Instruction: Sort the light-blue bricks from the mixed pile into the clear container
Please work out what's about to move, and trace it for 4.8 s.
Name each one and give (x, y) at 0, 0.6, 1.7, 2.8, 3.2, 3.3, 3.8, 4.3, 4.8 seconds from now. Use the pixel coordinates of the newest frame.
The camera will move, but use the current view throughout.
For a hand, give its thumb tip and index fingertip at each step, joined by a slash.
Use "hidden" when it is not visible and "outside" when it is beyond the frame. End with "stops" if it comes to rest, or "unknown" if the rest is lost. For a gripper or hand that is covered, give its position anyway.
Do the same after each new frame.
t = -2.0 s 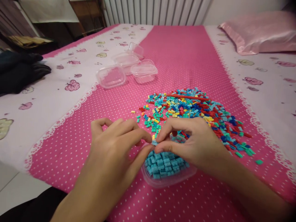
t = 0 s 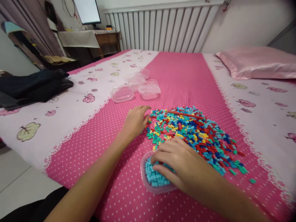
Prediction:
small bunch of light-blue bricks: hidden hidden hidden (180, 126) (183, 123) (185, 123) (185, 122) (184, 123) (182, 123)
left hand: (149, 116)/(150, 110) (154, 115)/(150, 112) (157, 117)/(154, 113) (181, 132)/(179, 123) (165, 110)/(166, 104) (160, 112)/(161, 106) (165, 118)/(165, 112) (160, 110)/(158, 109) (163, 112)/(163, 110)
right hand: (153, 166)/(155, 169) (157, 156)/(159, 160) (159, 157)/(161, 161) (182, 116)/(177, 112) (185, 116)/(178, 110) (187, 115)/(180, 108) (186, 114)/(180, 108) (184, 114)/(180, 111) (182, 114)/(176, 111)

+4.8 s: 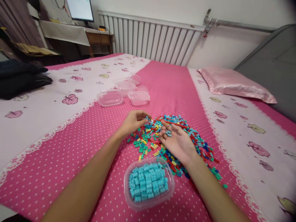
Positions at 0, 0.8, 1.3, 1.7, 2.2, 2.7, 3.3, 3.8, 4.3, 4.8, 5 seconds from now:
small bunch of light-blue bricks: (169, 133) (163, 135) (163, 159) (159, 180) (160, 186) (163, 194) (161, 197) hidden hidden hidden hidden
left hand: (151, 121)/(152, 119) (164, 135)/(166, 134) (156, 149)/(156, 147) (150, 149)/(150, 148) (147, 147)/(147, 146) (147, 146)/(145, 146) (145, 145)/(144, 146) (149, 149)/(149, 150) (149, 148)/(148, 150) (148, 148)/(146, 148) (148, 147)/(147, 147)
right hand: (170, 124)/(164, 121) (160, 135)/(160, 133) (163, 159)/(164, 160) (164, 178)/(154, 183) (165, 187)/(159, 192) (171, 187)/(161, 195) (168, 187)/(163, 201) (173, 171)/(168, 182) (182, 169)/(168, 172) (170, 183)/(166, 192) (174, 183)/(161, 196)

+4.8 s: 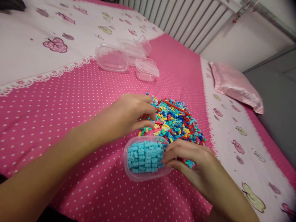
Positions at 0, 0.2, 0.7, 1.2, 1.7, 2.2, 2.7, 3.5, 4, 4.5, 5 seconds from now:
light-blue brick: hidden hidden hidden hidden (165, 143) (164, 145) (154, 159) (160, 163) hidden hidden hidden
left hand: (152, 123)/(151, 123) (152, 123)/(151, 123) (151, 122)/(150, 121) (151, 122)/(150, 122) (165, 147)/(161, 143) (164, 147)/(160, 142) (157, 129)/(148, 124) (158, 129)/(148, 125) (159, 135)/(155, 129) (172, 155)/(173, 139) (158, 144)/(162, 145)
right hand: (168, 160)/(165, 168) (173, 161)/(159, 170) (166, 161)/(158, 165) (171, 160)/(164, 166) (166, 144)/(166, 147) (167, 144)/(167, 148) (159, 157)/(149, 154) (163, 157)/(161, 167) (167, 154)/(163, 162) (167, 144)/(171, 146) (164, 145)/(167, 145)

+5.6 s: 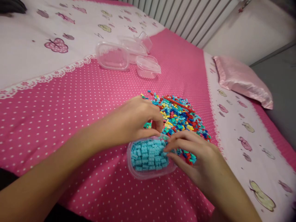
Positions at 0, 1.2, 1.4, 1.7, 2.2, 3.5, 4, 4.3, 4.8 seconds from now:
left hand: (159, 135)/(160, 136) (154, 129)/(155, 131) (153, 128)/(153, 130) (152, 126)/(153, 129) (151, 126)/(152, 128) (144, 117)/(145, 116) (146, 114)/(149, 110) (151, 111)/(151, 106) (150, 108)/(147, 107)
right hand: (169, 151)/(165, 154) (167, 153)/(164, 159) (183, 156)/(181, 156) (181, 162)/(177, 164) (168, 147)/(159, 151) (148, 151)/(148, 157) (173, 135)/(169, 141) (206, 132)/(207, 130) (207, 127)/(207, 125)

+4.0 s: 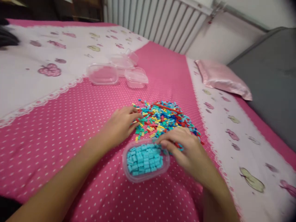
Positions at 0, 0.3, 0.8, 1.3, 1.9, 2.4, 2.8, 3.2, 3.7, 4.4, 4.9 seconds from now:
long red brick strip: (167, 108) (167, 108) (167, 108) (167, 108) (164, 106) (150, 112) (154, 118) (149, 121) (150, 119) (144, 120) (142, 123)
left hand: (138, 122)/(142, 118) (142, 119)/(143, 114) (141, 117)/(139, 116) (127, 112)/(127, 115) (129, 113)/(131, 115) (138, 121)/(139, 109) (141, 122)/(142, 120) (137, 124)/(140, 122) (136, 122)/(138, 120) (139, 123)/(139, 121) (144, 126)/(141, 124)
right hand: (162, 138)/(160, 144) (194, 131)/(195, 129) (196, 126)/(197, 124) (186, 113)/(189, 108) (170, 109)/(172, 103) (166, 113)/(161, 114) (162, 118)/(160, 116) (160, 119)/(158, 120) (160, 121)/(158, 116) (153, 122)/(154, 120) (149, 125)/(149, 123)

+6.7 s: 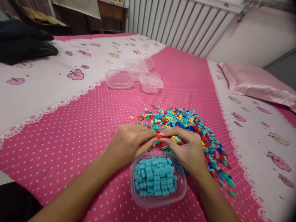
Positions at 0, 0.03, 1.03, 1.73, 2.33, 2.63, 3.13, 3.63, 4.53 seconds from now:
left hand: (158, 139)/(157, 137) (158, 139)/(157, 137) (157, 139)/(157, 134) (158, 140)/(157, 137) (158, 140)/(157, 136) (154, 136)/(153, 133) (152, 135)/(149, 130) (156, 138)/(153, 136) (156, 139)/(154, 137)
right hand: (160, 137)/(159, 137) (160, 137)/(159, 137) (161, 136)/(160, 135) (159, 138)/(158, 137) (160, 138)/(159, 136) (163, 135)/(162, 132) (166, 133)/(165, 131) (161, 137)/(159, 135) (161, 137)/(159, 136)

